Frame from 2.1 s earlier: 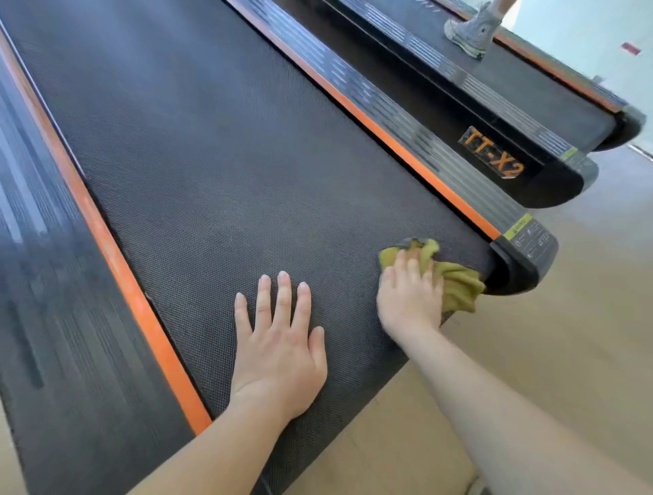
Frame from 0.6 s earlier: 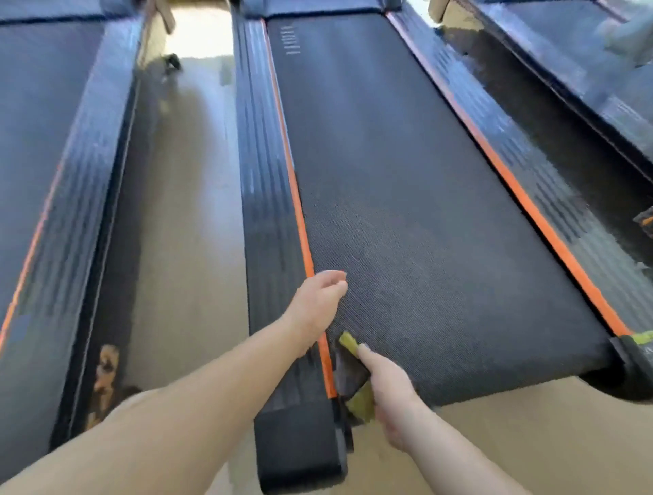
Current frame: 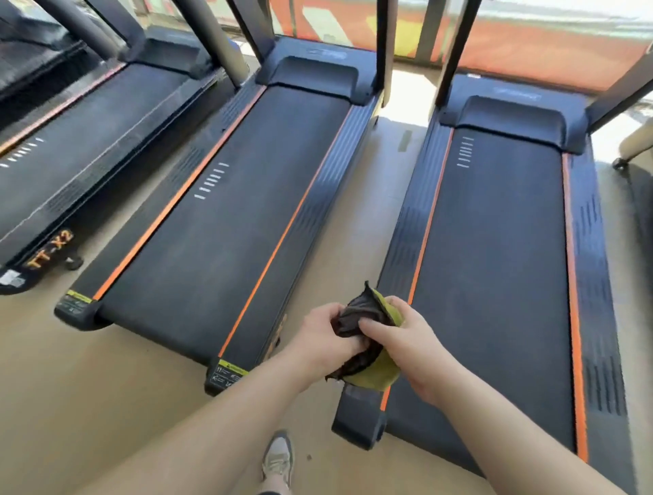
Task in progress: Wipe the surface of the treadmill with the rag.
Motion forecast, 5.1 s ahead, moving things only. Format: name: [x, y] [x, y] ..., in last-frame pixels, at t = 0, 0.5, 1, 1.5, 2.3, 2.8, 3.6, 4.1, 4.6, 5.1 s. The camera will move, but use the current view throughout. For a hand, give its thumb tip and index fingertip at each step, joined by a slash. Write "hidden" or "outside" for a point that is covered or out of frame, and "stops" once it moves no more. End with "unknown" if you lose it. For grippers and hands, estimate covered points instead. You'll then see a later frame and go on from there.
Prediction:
green and gray rag: [367, 339] [240, 300] [148, 190] [198, 129] [220, 178] [260, 157] [289, 128] [291, 125] [293, 122] [289, 113]
left hand: [368, 339]/[360, 323] [231, 297]/[215, 299] [139, 186]/[136, 199] [178, 110]/[173, 117] [216, 173]/[215, 175] [257, 155]/[254, 155] [303, 121]/[286, 119] [297, 120]/[288, 119] [291, 120]/[290, 115] [294, 113]/[296, 108]
right hand: [359, 321]/[362, 312] [264, 269]/[258, 271] [184, 166]/[163, 161] [205, 113]/[199, 114] [244, 157]/[249, 165] [280, 141]/[284, 144] [313, 92]/[312, 85] [312, 96]/[313, 88] [311, 96]/[313, 88] [306, 102]/[311, 86]

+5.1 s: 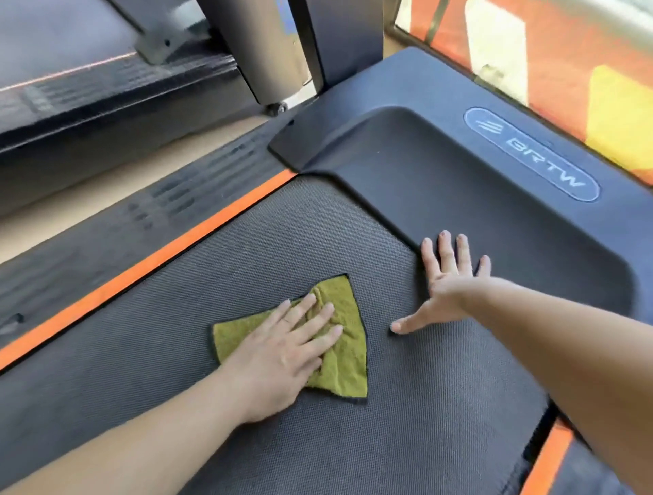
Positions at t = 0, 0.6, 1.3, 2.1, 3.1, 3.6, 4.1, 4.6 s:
green and gray rag: [306, 339] [340, 282] [323, 231] [331, 234] [367, 234] [334, 212] [325, 206] [356, 239]
left hand: [322, 357]/[341, 323] [360, 297]/[375, 264] [343, 246]/[337, 212] [338, 246]/[338, 240] [380, 225]/[372, 217] [347, 239]/[344, 204] [333, 218]/[325, 194] [361, 272]/[348, 257]

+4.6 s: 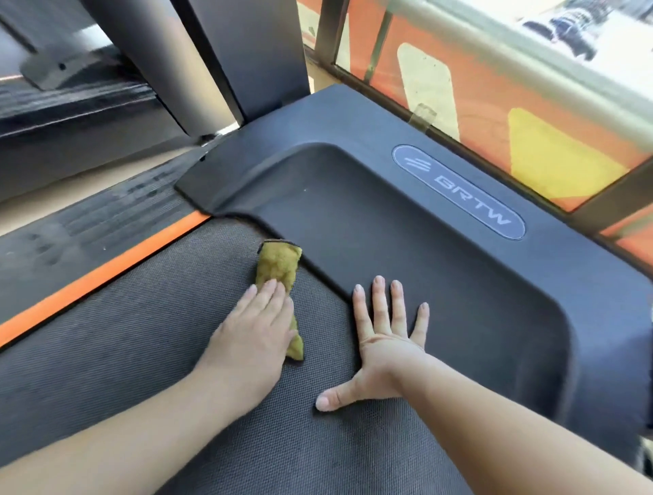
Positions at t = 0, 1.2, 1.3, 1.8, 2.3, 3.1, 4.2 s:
green and gray rag: [279, 291] [223, 319] [199, 309] [201, 318] [231, 305] [244, 257] [238, 249]
left hand: [283, 332]/[272, 312] [209, 342]/[215, 299] [213, 334]/[209, 291] [206, 341]/[212, 298] [232, 340]/[245, 293] [248, 277]/[255, 267] [260, 267]/[237, 224]
right hand: [316, 418]/[359, 289] [301, 427]/[333, 295] [272, 462]/[296, 313] [266, 459]/[288, 314] stops

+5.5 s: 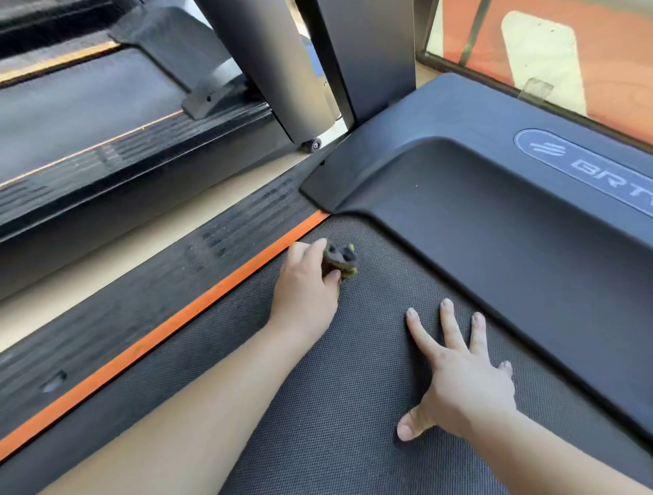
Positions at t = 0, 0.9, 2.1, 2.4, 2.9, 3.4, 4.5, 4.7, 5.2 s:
green and gray rag: [337, 261] [346, 320] [336, 354] [321, 330] [300, 276] [350, 311] [410, 295] [397, 286] [393, 299]
left hand: [335, 271]/[327, 248] [352, 327]/[335, 313] [326, 315]/[316, 293] [340, 354]/[350, 308] [338, 290]/[337, 259] [378, 350]/[392, 313] [451, 348]/[458, 315] [414, 314]/[420, 281] [430, 340]/[427, 302]
right hand: [392, 438]/[409, 304] [392, 440]/[410, 305] [392, 442]/[412, 306] [393, 438]/[412, 304] [394, 436]/[412, 304] [393, 436]/[411, 307] outside/[480, 365] stops

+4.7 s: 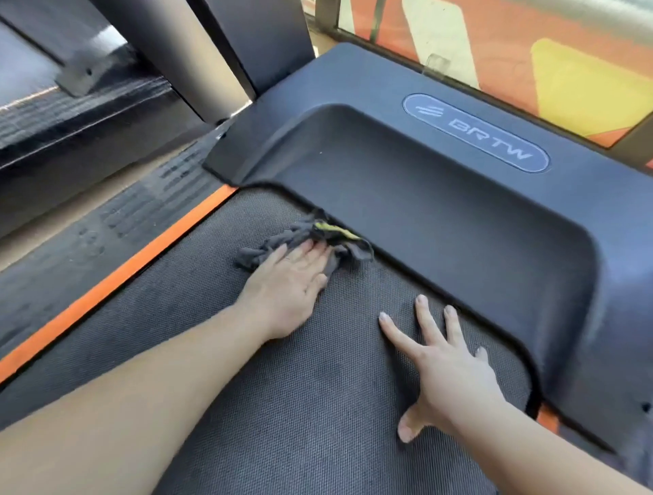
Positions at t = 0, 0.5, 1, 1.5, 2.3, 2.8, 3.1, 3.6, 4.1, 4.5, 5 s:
green and gray rag: [306, 248] [302, 260] [319, 305] [311, 320] [342, 263] [307, 256] [324, 254] [211, 258] [206, 242] [232, 222] [253, 213]
left hand: [324, 271]/[328, 240] [338, 291]/[335, 258] [353, 355]/[353, 315] [337, 346]/[355, 307] [345, 274]/[352, 243] [336, 263]/[332, 232] [340, 272]/[369, 243] [232, 277]/[251, 234] [222, 256]/[238, 236] [229, 228]/[227, 239] [268, 209]/[270, 193]
right hand: [402, 439]/[382, 306] [402, 438]/[383, 307] [402, 438]/[383, 309] [401, 438]/[383, 309] [403, 439]/[385, 308] [401, 439]/[384, 307] [399, 439]/[383, 307] [320, 404]/[330, 275] [304, 404]/[299, 283] stops

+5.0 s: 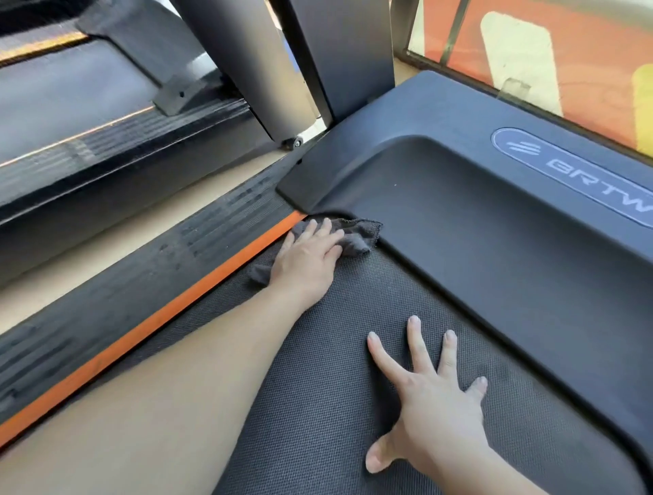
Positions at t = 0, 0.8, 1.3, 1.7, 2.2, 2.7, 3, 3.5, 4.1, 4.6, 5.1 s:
green and gray rag: [321, 243] [343, 253] [369, 297] [325, 291] [335, 326] [464, 394] [455, 354] [509, 405] [487, 383] [490, 382] [523, 414]
left hand: [337, 241]/[340, 223] [360, 251]/[361, 233] [347, 298]/[359, 277] [306, 307]/[316, 279] [365, 340]/[363, 306] [521, 427]/[508, 380] [492, 365]/[483, 331] [542, 443]/[542, 411] [466, 402]/[481, 372] [490, 413]/[492, 373] [577, 453]/[578, 409]
right hand: [366, 467]/[370, 328] [366, 467]/[370, 327] [366, 466]/[371, 328] [367, 467]/[372, 331] [366, 476]/[377, 346] outside/[584, 484] outside/[580, 476] outside/[584, 476] outside/[581, 478] outside outside

